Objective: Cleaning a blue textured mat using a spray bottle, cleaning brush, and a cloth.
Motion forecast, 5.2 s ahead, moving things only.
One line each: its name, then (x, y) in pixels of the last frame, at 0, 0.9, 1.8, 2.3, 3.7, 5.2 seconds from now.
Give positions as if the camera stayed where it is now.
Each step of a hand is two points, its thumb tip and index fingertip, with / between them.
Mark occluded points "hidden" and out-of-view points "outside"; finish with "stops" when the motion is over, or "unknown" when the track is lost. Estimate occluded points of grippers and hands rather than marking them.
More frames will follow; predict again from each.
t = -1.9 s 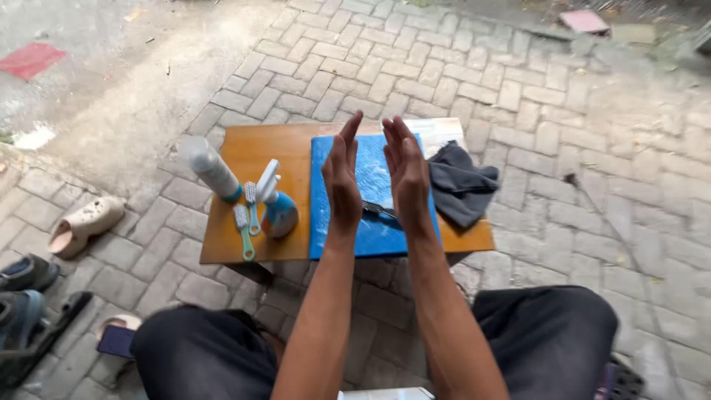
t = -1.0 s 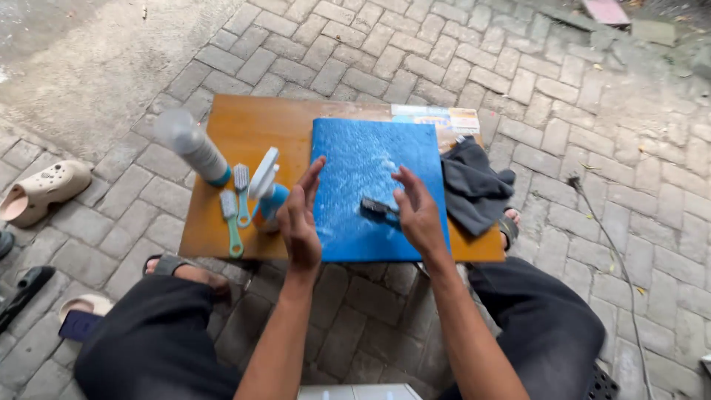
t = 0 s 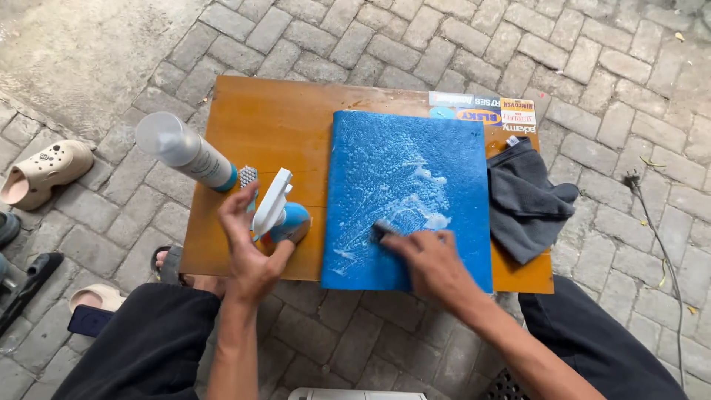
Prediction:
blue spray bottle with white trigger: (283, 216) (253, 185) (252, 174) (267, 166) (281, 223) (285, 212)
small black cleaning brush: (391, 237) (377, 206) (360, 154) (319, 211) (401, 259) (428, 230)
left hand: (278, 236)/(244, 192) (289, 183)/(292, 177) (287, 175)/(289, 171) (297, 168)/(298, 162) (294, 198)/(298, 190) (300, 195)/(305, 187)
right hand: (404, 256)/(381, 248) (402, 210)/(401, 211) (368, 194)/(356, 182) (349, 221)/(327, 210) (395, 257)/(388, 248) (427, 232)/(426, 216)

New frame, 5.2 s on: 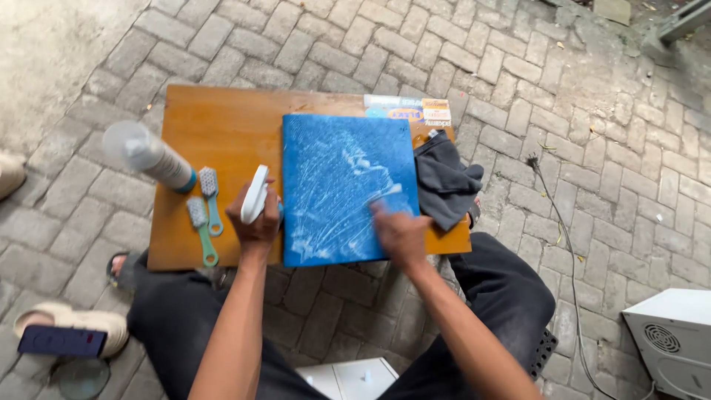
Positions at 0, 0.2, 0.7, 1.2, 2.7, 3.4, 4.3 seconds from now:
small black cleaning brush: (382, 214) (406, 185) (355, 189) (386, 144) (356, 212) (316, 193) (308, 225)
right hand: (381, 219)/(380, 205) (395, 197)/(392, 187) (371, 178)/(371, 185) (371, 143)/(370, 147) (347, 234)/(338, 227) (322, 200)/(314, 188) (320, 229)/(300, 225)

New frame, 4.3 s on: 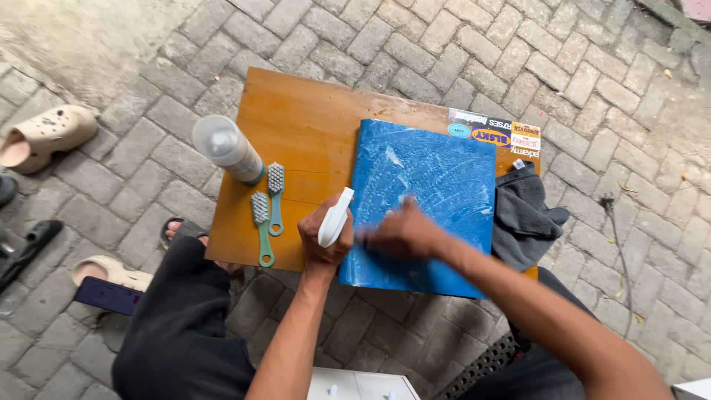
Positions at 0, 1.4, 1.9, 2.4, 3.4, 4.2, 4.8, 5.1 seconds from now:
blue spray bottle with white trigger: (334, 224) (333, 233) (333, 237) (332, 240) (332, 238) stops
small black cleaning brush: (369, 238) (478, 269) (430, 288) (428, 267) (409, 258) (380, 267) (384, 285) (381, 276)
left hand: (344, 207)/(346, 194) (342, 221)/(348, 210) (345, 225)/(350, 215) (344, 227)/(348, 215) (342, 224)/(345, 210) (339, 222)/(344, 208) stops
right hand: (380, 244)/(361, 237) (459, 259)/(464, 247) (425, 285)/(420, 268) (418, 259)/(420, 248) (405, 245)/(410, 229) (374, 270)/(367, 255) (391, 281)/(375, 270) (393, 268)/(376, 246)

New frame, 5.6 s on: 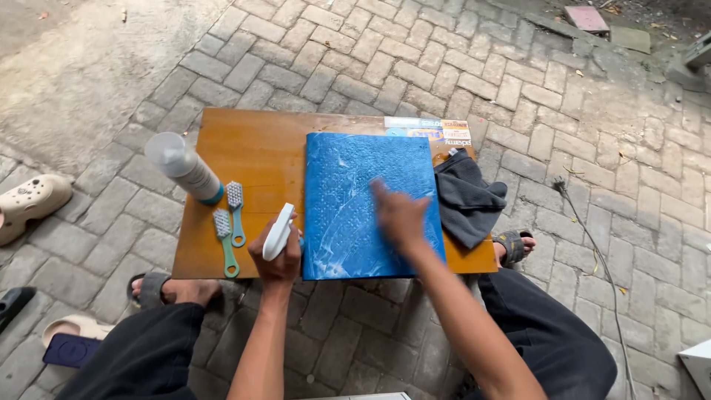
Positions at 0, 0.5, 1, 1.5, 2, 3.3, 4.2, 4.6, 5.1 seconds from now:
blue spray bottle with white trigger: (283, 237) (289, 235) (296, 240) (298, 231) (278, 233) (275, 216) (272, 215) (274, 219) (276, 222)
small black cleaning brush: (381, 193) (429, 199) (288, 193) (268, 189) stops
dark gray cloth: (468, 199) (468, 199) (468, 199) (468, 199) (468, 199) (399, 176) (343, 307) (455, 256) (352, 233)
left hand: (291, 225)/(294, 213) (296, 226)/(296, 214) (302, 227)/(299, 216) (304, 219)/(299, 204) (306, 237)/(248, 199) (292, 210)/(286, 199) (290, 212)/(288, 205) (288, 209)/(285, 210) (289, 210)/(285, 214)
right hand: (380, 197)/(378, 192) (433, 200)/(436, 185) (307, 203)/(292, 186) (458, 187)/(462, 169) (473, 213)/(508, 212) (365, 190)/(371, 162) (367, 325)/(358, 326) (465, 270)/(457, 251) (310, 262)/(312, 228)

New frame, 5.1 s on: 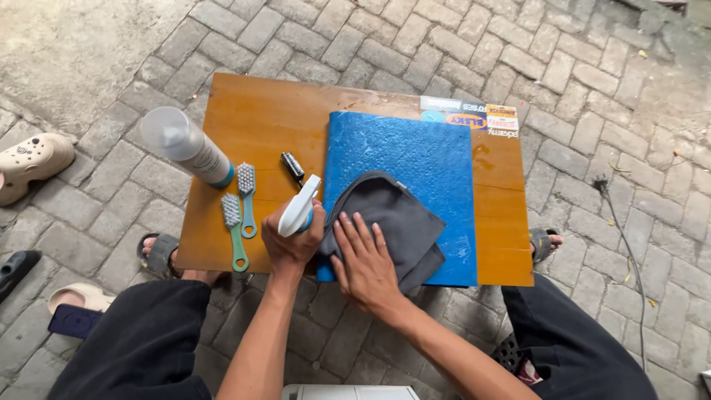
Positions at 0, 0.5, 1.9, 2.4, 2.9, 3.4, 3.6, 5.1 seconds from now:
blue textured mat: (400, 197) (400, 197) (400, 197) (400, 197) (400, 197) (400, 197) (400, 197) (469, 172)
blue spray bottle with white trigger: (301, 214) (299, 217) (293, 219) (296, 225) (299, 225) (224, 236) (178, 249) (164, 272)
dark gray cloth: (384, 231) (374, 178) (476, 211) (430, 265) (332, 348) (417, 277) (331, 217) (260, 267)
left hand: (316, 202)/(312, 206) (316, 205)/(313, 206) (313, 206)/(308, 204) (311, 207)/(307, 208) (318, 205)/(307, 199) (265, 216)/(232, 193) (221, 221)/(183, 210) (357, 269)/(346, 239)
right hand: (334, 258)/(339, 222) (327, 191)/(328, 161) (445, 214)/(449, 194) (389, 278)/(385, 253) (322, 333)/(311, 315) (458, 226)/(429, 203) (353, 177)/(343, 155) (604, 122)/(602, 116)

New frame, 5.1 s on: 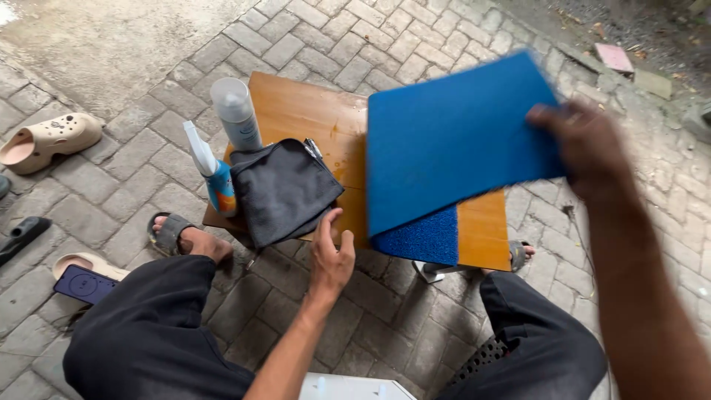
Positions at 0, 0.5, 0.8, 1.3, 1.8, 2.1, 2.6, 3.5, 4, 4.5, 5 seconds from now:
blue textured mat: (444, 156) (582, 95) (597, 61) (462, 208) (474, 218) (428, 216) (419, 210) (419, 192) (417, 206) (417, 212) (412, 217)
dark gray cloth: (284, 191) (284, 191) (284, 191) (284, 191) (284, 191) (284, 191) (270, 193) (471, 206) (471, 216) (383, 196) (467, 219)
left hand: (349, 231)/(342, 208) (443, 212)/(472, 240) (440, 171)/(441, 172) (379, 227)/(366, 220) (370, 263)/(347, 246) (362, 277)/(336, 264) (242, 239)/(202, 249) (461, 258)/(453, 225) (302, 260)/(289, 260) (296, 258)/(297, 269) (299, 264)/(295, 273)

